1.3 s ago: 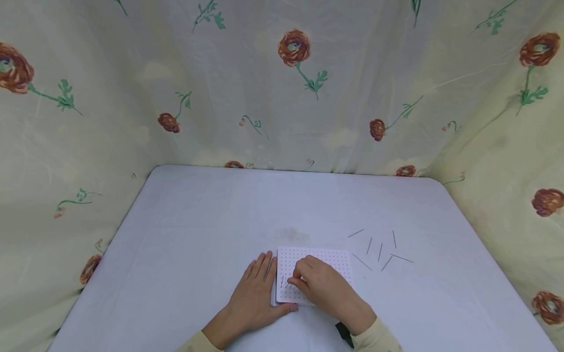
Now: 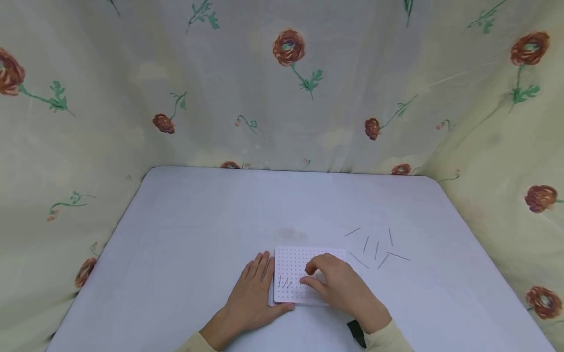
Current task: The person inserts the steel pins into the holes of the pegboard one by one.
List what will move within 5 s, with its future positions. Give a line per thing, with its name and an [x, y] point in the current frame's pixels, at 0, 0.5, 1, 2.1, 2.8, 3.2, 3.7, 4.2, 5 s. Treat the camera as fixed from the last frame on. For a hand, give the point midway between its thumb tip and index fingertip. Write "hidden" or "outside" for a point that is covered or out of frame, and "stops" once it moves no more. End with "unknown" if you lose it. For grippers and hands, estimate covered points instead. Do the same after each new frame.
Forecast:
right hand: [310, 270] [356, 252] [394, 248] [409, 249] stops

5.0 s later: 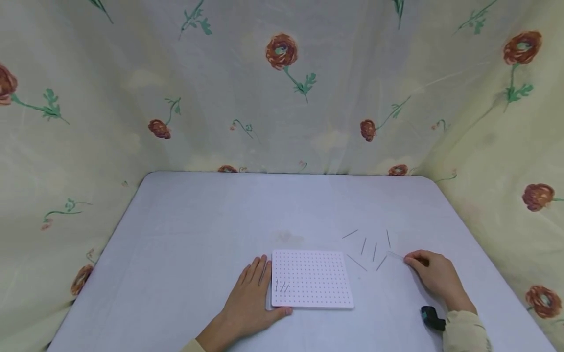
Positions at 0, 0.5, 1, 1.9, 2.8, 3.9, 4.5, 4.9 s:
thin steel pin: [397, 255] [400, 251] [401, 249] [398, 249] [387, 252] [344, 257] [314, 270] [301, 278]
right hand: [404, 253] [407, 250] [409, 247] [405, 244] [391, 238] [348, 241] [321, 256] [308, 264]

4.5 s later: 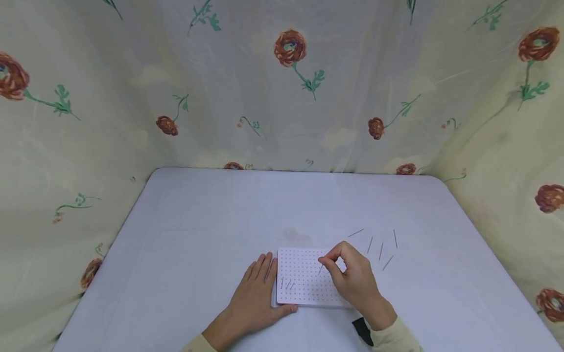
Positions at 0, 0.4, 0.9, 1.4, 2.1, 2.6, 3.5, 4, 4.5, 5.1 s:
thin steel pin: [321, 269] [308, 276] [299, 281] stops
right hand: [328, 255] [315, 263] [305, 268] [305, 275] [304, 276] [302, 278] [342, 251] [388, 245] [392, 251] [389, 251]

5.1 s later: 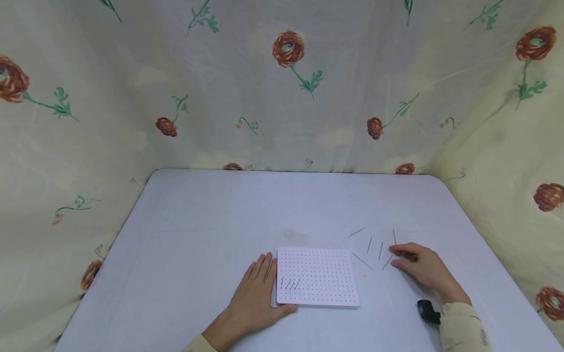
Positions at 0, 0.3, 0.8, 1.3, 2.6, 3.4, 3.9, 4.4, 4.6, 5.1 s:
thin steel pin: [387, 263] [387, 263] [388, 263] [387, 263] [390, 255] [392, 252] [391, 255] [397, 252] [400, 252] [392, 250]
right hand: [389, 250] [389, 250] [389, 251] [390, 253] [395, 253] [398, 249] [397, 246] [402, 245] [404, 241] [395, 235]

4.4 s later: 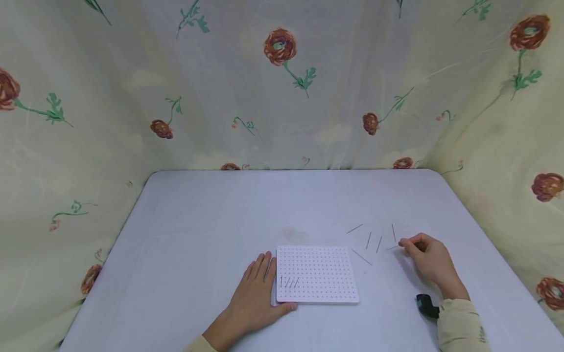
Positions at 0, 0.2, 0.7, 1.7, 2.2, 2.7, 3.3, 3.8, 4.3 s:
thin steel pin: [393, 247] [396, 247] [389, 246] [358, 252] [332, 263] [314, 272] [302, 280] [301, 282] [300, 284]
right hand: [401, 240] [402, 236] [393, 230] [360, 237] [337, 249] [320, 260] [309, 268] [309, 274] [307, 276]

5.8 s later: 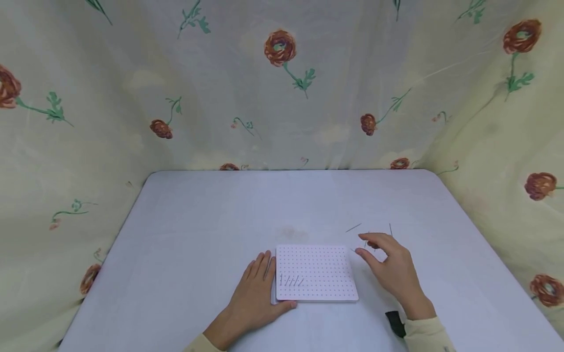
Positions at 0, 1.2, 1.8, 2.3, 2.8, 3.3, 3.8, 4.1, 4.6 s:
thin steel pin: [353, 251] [353, 251] [353, 251] [360, 256] [362, 256] [363, 257] [366, 249] [365, 252] [372, 249]
right hand: [358, 241] [368, 254] [368, 256] [370, 257] [371, 256] [372, 254] [375, 250] [376, 247] [381, 241]

